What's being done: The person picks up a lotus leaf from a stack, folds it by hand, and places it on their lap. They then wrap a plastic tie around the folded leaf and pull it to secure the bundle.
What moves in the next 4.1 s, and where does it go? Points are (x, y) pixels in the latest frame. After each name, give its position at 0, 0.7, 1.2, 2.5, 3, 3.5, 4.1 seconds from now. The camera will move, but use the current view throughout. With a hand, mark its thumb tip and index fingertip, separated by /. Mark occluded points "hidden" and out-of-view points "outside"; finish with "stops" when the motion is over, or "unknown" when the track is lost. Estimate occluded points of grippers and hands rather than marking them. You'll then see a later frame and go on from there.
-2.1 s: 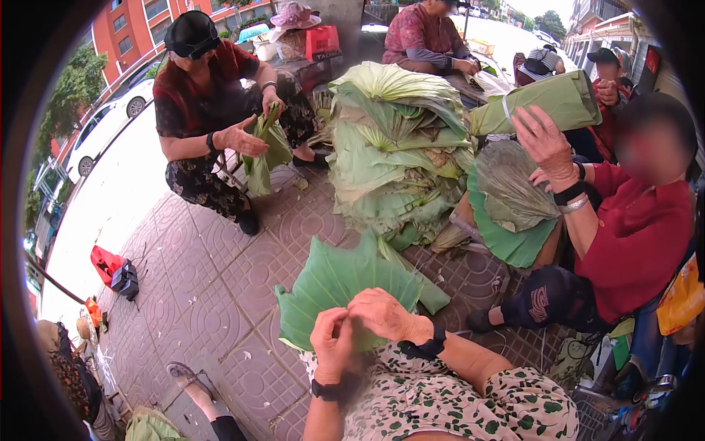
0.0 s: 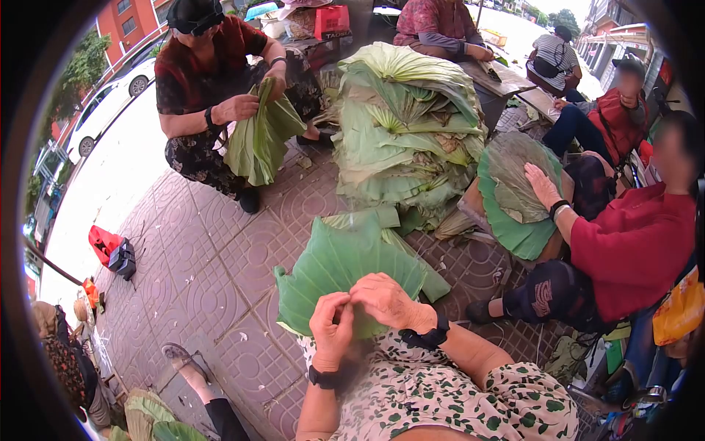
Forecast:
broad fan-shaped lotus leaf: (344, 270) (344, 271) (343, 270) (364, 273) (371, 270) (358, 269) (342, 276)

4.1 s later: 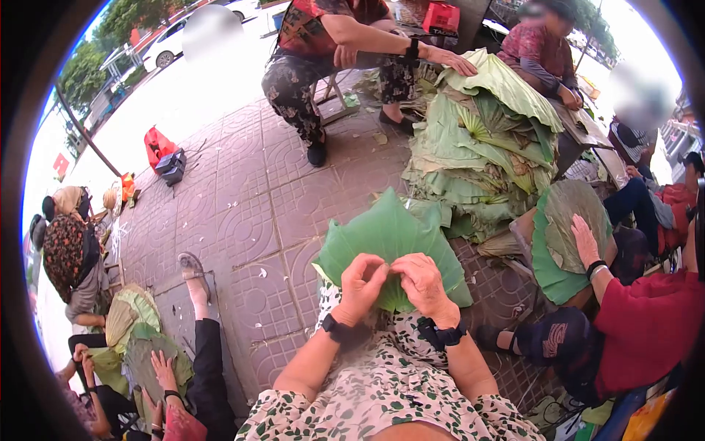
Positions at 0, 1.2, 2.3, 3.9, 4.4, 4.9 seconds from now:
broad fan-shaped lotus leaf: (390, 243) (369, 252) (395, 248) (414, 255) stops
left hand: (385, 266)/(382, 267) (392, 279)/(383, 280) stops

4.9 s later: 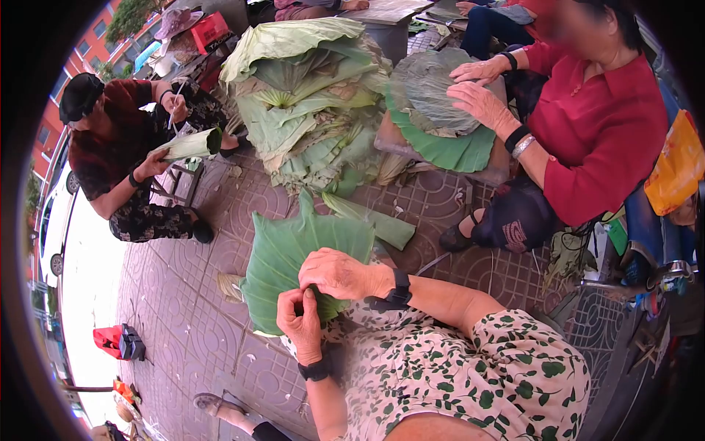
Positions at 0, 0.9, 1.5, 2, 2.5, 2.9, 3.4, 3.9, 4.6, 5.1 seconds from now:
broad fan-shaped lotus leaf: (303, 259) (300, 258) (296, 262) (294, 268) (287, 263) (286, 266) (285, 266) (289, 267) hidden hidden
right hand: (320, 288)/(307, 287) (319, 288)/(307, 287) (333, 295)/(312, 286) (366, 291)/(333, 271) (351, 301)/(315, 283) (345, 290)/(313, 285) stops

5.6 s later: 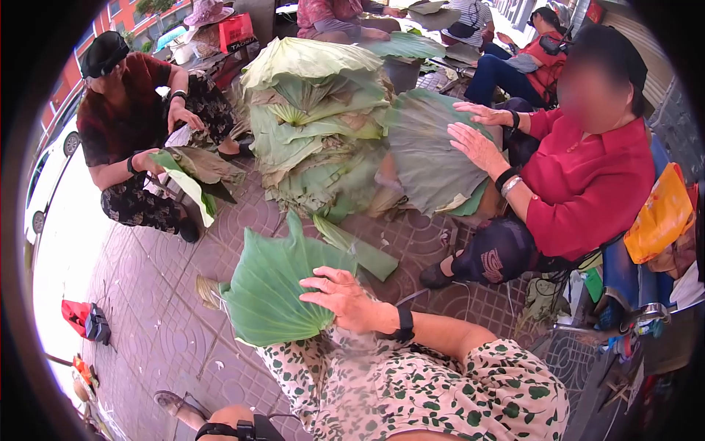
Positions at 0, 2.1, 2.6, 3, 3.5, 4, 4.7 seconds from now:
broad fan-shaped lotus leaf: hidden hidden hidden hidden (609, 265) (247, 213) (214, 74)

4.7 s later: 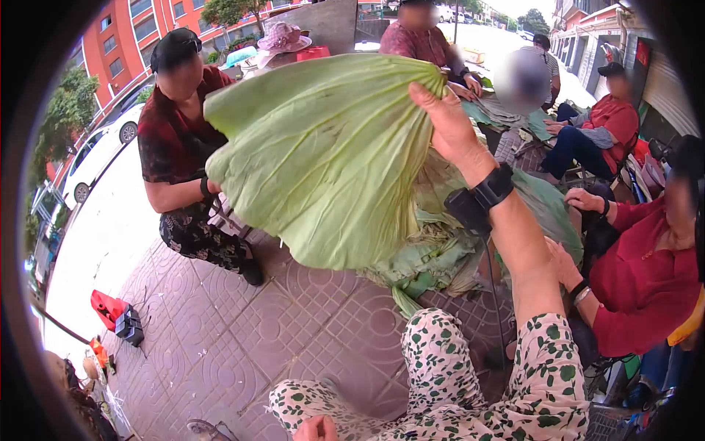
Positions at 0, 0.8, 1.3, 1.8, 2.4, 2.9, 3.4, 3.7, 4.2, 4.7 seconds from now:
broad fan-shaped lotus leaf: (331, 154) (390, 141) stops
rolled lotus leaf: (408, 304) (408, 304) (408, 304) (415, 310) (424, 316) (413, 323) (430, 291) (445, 291) (409, 358) (355, 313)
white plastic tie: hidden hidden hidden hidden (427, 318) (417, 326) (453, 302) (509, 306) (425, 358) (351, 323)
left hand: (327, 419)/(326, 418) (342, 401)/(340, 402) (324, 416)/(321, 416) (305, 439)/(303, 440) (302, 437)/(299, 437) (309, 424)/(307, 424) (318, 428)/(316, 428) (313, 422)/(309, 416) (411, 385)/(392, 340) (369, 341)/(362, 322)
right hand: (416, 91)/(404, 81) (430, 294)/(420, 286) (456, 341)/(447, 328) (445, 340)/(433, 323) (430, 317)/(435, 304) (419, 331)/(423, 319) (457, 303)/(454, 288) (510, 306)/(502, 297) (441, 348)/(426, 347) (375, 318)/(362, 301)

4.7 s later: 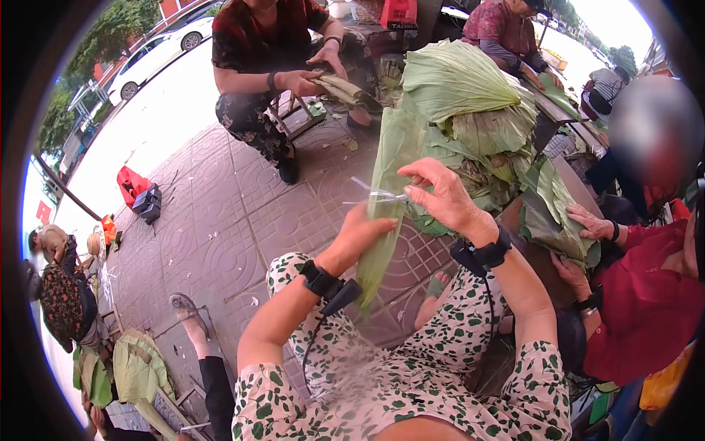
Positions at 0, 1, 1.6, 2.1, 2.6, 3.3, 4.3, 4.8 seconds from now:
rolled lotus leaf: (388, 198) (391, 196) (386, 207) (388, 209) (379, 202) (377, 213) (407, 209) (387, 216)
white plastic tie: (384, 196) (396, 175) (377, 189) (401, 178) (408, 175) (383, 186) (421, 147) (405, 142)
left hand: (394, 224)/(392, 208) (392, 207)/(389, 198) (390, 214)/(385, 203) (388, 219)/(385, 212) (380, 203)/(380, 199) (388, 216)/(385, 208) (406, 236)/(401, 226) (396, 226)/(393, 219)
right hand: (410, 192)/(404, 171) (406, 154)/(406, 158) (381, 196)/(377, 185) (431, 135)/(425, 140) (467, 141)/(462, 140) (389, 199)/(388, 191) (437, 145)/(433, 142) (460, 147)/(460, 140)

